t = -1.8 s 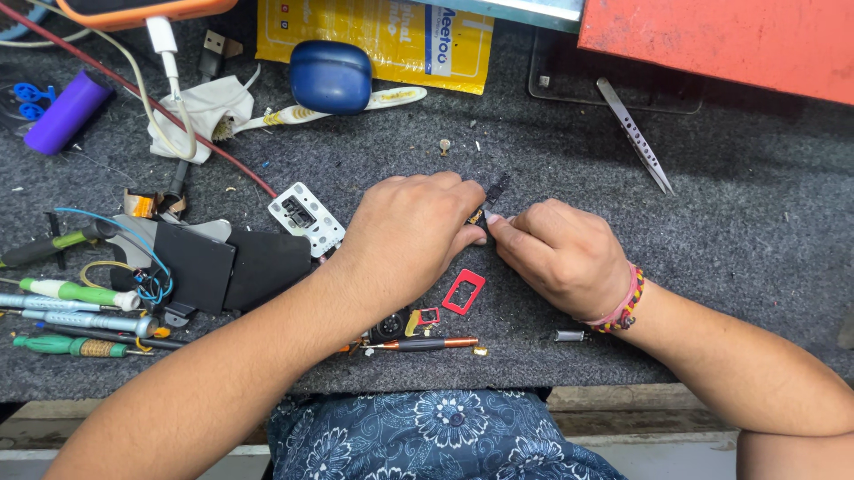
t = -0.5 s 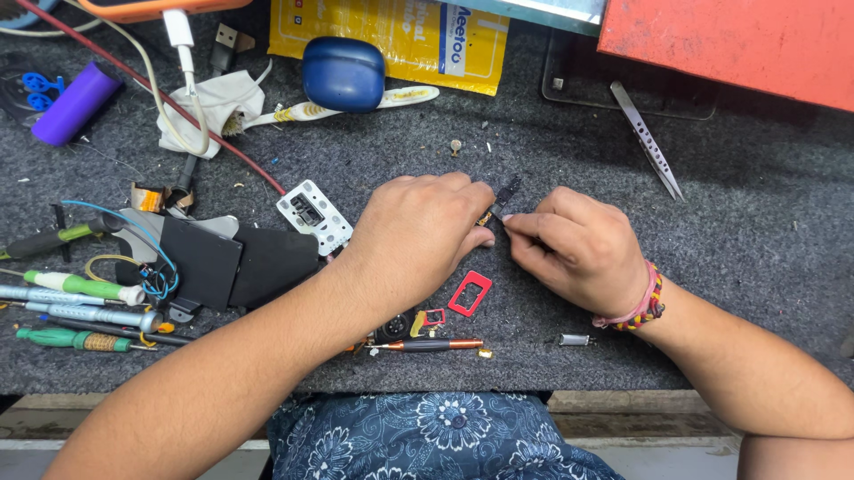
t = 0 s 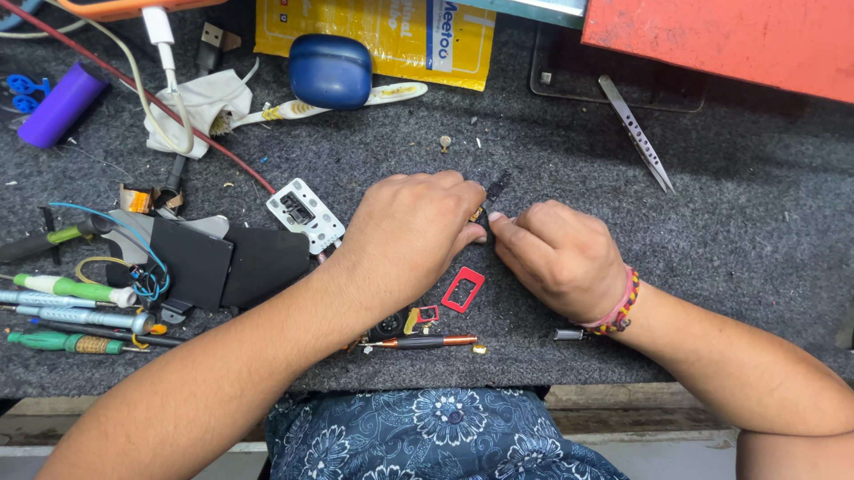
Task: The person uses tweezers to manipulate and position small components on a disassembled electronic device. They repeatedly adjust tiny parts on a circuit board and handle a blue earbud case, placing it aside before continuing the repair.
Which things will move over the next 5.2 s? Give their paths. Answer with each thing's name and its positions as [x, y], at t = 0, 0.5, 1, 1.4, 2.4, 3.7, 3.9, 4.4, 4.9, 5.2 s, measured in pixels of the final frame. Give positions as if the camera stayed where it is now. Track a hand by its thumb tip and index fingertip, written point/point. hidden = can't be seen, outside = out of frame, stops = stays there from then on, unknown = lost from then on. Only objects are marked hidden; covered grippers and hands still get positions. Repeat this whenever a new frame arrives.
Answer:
scalpel blade: [488, 216] [489, 217] [493, 207] [488, 213] [489, 216] [497, 202] [496, 206] [490, 214] [491, 201] [517, 203]
right hand: [500, 242]/[493, 222] [495, 239]/[488, 221] [507, 224]/[507, 211] [499, 238]/[498, 222] [501, 242]/[494, 222] [504, 217]/[507, 208] [505, 223]/[508, 213] [499, 240]/[495, 224] [498, 217]/[500, 208] [516, 216]/[526, 197]

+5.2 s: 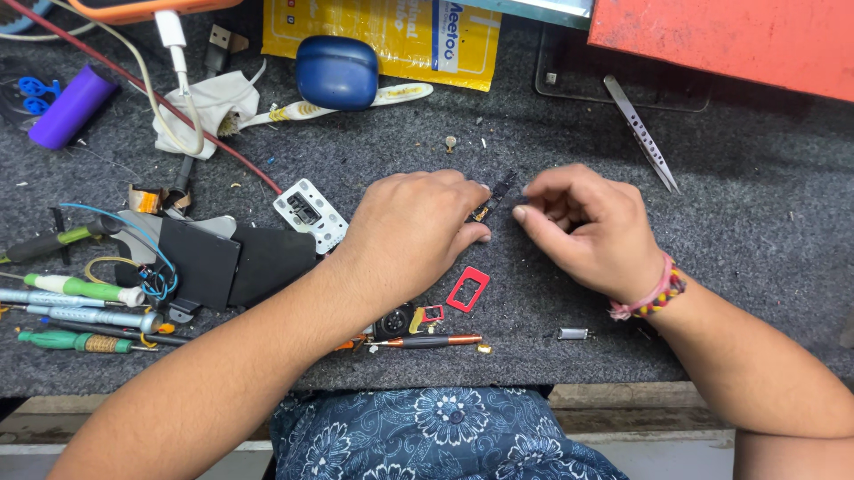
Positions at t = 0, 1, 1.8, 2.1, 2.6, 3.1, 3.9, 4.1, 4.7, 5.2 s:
metal tweezers: [642, 135] [642, 135] [642, 135] [642, 135] [642, 135] [633, 128] [582, 240] [577, 240] [570, 258] [553, 267]
scalpel blade: [520, 201] [511, 212] [501, 213] [499, 212] [513, 208] [547, 225] hidden hidden hidden hidden
left hand: [487, 240]/[479, 205] [505, 251]/[473, 204] [490, 242]/[490, 182] stops
right hand: [519, 214]/[529, 195] [517, 227]/[525, 216] [508, 238]/[513, 226] [503, 237]/[503, 224] [518, 220]/[521, 212] [618, 163]/[635, 127] [549, 249]/[564, 245] [534, 240]/[559, 234] [525, 248]/[550, 249] [514, 254]/[534, 259]

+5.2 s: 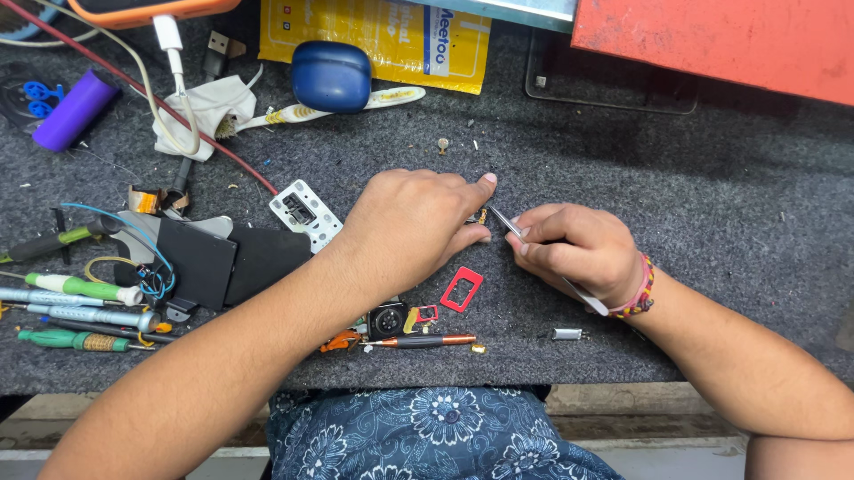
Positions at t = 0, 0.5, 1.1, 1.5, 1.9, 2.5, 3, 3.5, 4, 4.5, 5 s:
metal tweezers: [550, 261] [544, 258] [563, 250] [574, 235] [568, 237] [559, 246] [568, 250] [553, 258] [566, 251] stops
right hand: [511, 250]/[531, 254] [510, 250]/[525, 251] [518, 242]/[542, 240] [526, 234]/[550, 231] [522, 235]/[545, 235] [516, 223]/[540, 233] [520, 238]/[547, 239] [511, 240]/[535, 249] [517, 242]/[546, 243] [510, 237]/[536, 244] [515, 228]/[541, 243]

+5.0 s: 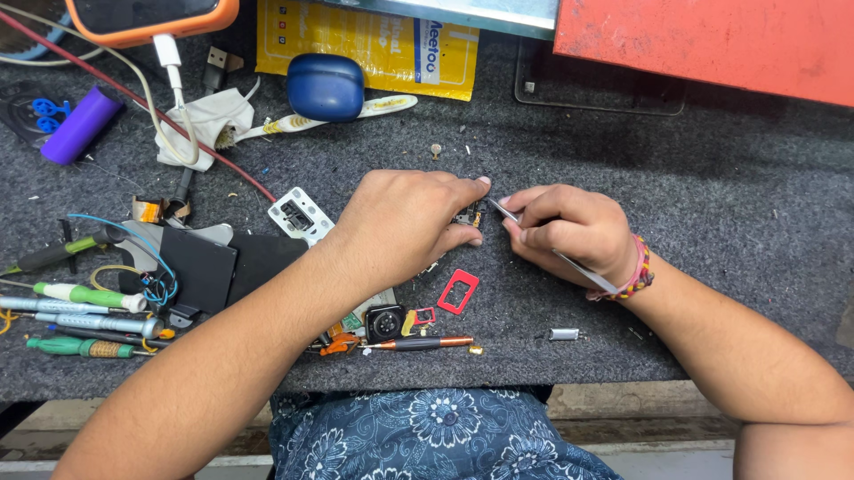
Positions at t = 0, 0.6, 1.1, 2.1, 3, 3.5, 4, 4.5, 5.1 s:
metal tweezers: [554, 249] [556, 246] [554, 247] [555, 254] [556, 254] [519, 251] [500, 246] [500, 236] [501, 219]
small black circuit board: [468, 217] [469, 218] [469, 217] [470, 217] [470, 216] [479, 216] [484, 216] [488, 217] [483, 212]
left hand: [480, 241]/[484, 181] [479, 242]/[483, 182] [481, 241]/[485, 181] [479, 243]/[482, 183] [484, 239]/[488, 178] [478, 233]/[482, 178] [480, 231]/[485, 185] [482, 234]/[480, 205] [476, 231]/[477, 209]
right hand: [507, 226]/[532, 240] [508, 237]/[531, 239] [507, 237]/[530, 240] [506, 238]/[532, 242] [513, 228]/[514, 221] [498, 229]/[494, 204] [509, 229]/[504, 208] [501, 234]/[508, 213] [494, 228]/[510, 203]

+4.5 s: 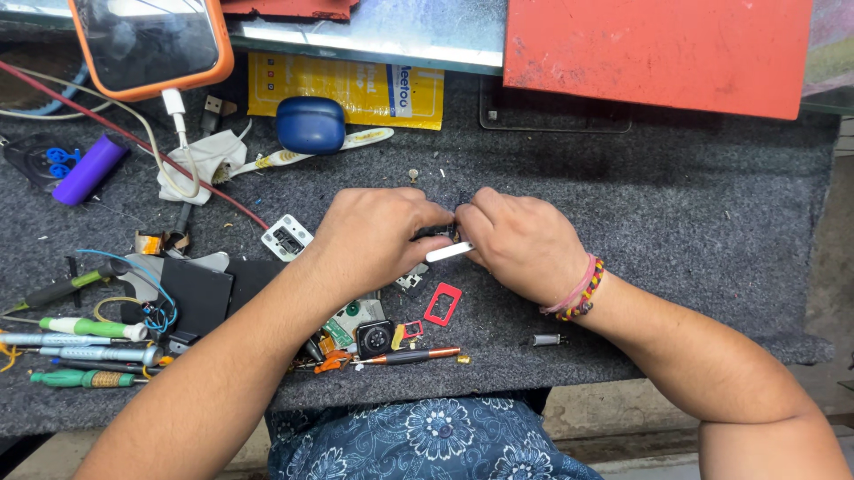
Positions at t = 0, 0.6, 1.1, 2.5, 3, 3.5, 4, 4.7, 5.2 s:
metal tweezers: [463, 248] [455, 233] [506, 188] [554, 190] [526, 186] stops
scalpel blade: hidden hidden [497, 233] [497, 233] [497, 233] [489, 238] [454, 226] [451, 225] [460, 231]
small black circuit board: [451, 231] [446, 226] [441, 231] stops
right hand: [466, 246]/[469, 226] [458, 241]/[470, 217] [507, 195]/[518, 178] [556, 185]/[548, 218] [518, 223]/[528, 210] [495, 251]/[493, 236] [473, 250]/[462, 229] [472, 241]/[459, 225] [477, 238]/[468, 228]

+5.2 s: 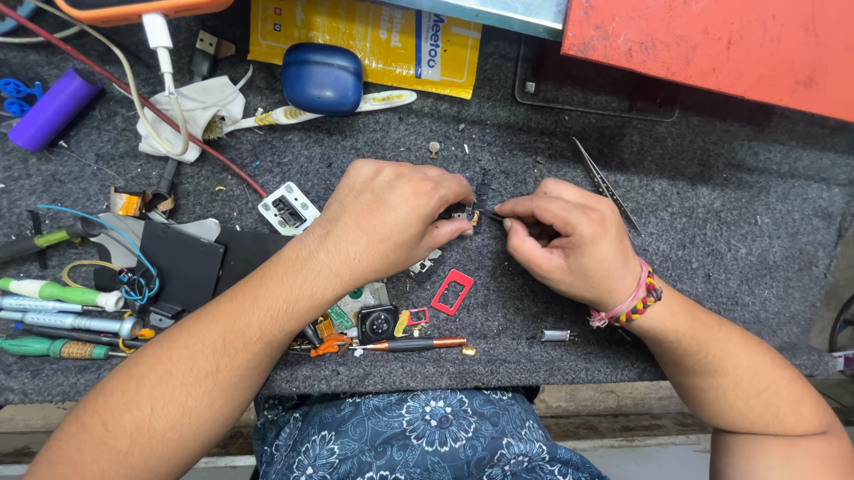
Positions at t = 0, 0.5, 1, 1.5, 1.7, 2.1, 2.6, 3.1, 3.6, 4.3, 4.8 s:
scalpel blade: [495, 216] [492, 212] [496, 218] [500, 224] [501, 224] [501, 221] [529, 201] [504, 204] [494, 201] [488, 201] [486, 200]
small black circuit board: [466, 215] [465, 214] [463, 216] [463, 210] [464, 211] [479, 237] [479, 218] stops
left hand: [469, 229]/[461, 203] [470, 233]/[459, 204] [468, 232]/[460, 200] [464, 228]/[451, 204] [447, 222]/[457, 201] [467, 258]/[476, 224] [484, 247]/[472, 208] [469, 234]/[459, 206] [469, 234]/[453, 212] [462, 229]/[463, 210] [460, 231]/[464, 216]
right hand: [511, 224]/[502, 212] [505, 226]/[499, 209] [509, 227]/[501, 215] [517, 233]/[509, 218] [516, 233]/[507, 220] [510, 230]/[503, 218] [541, 211]/[534, 198] [515, 215]/[511, 202] [510, 214]/[504, 200] [510, 215]/[497, 194] [512, 207]/[492, 188]

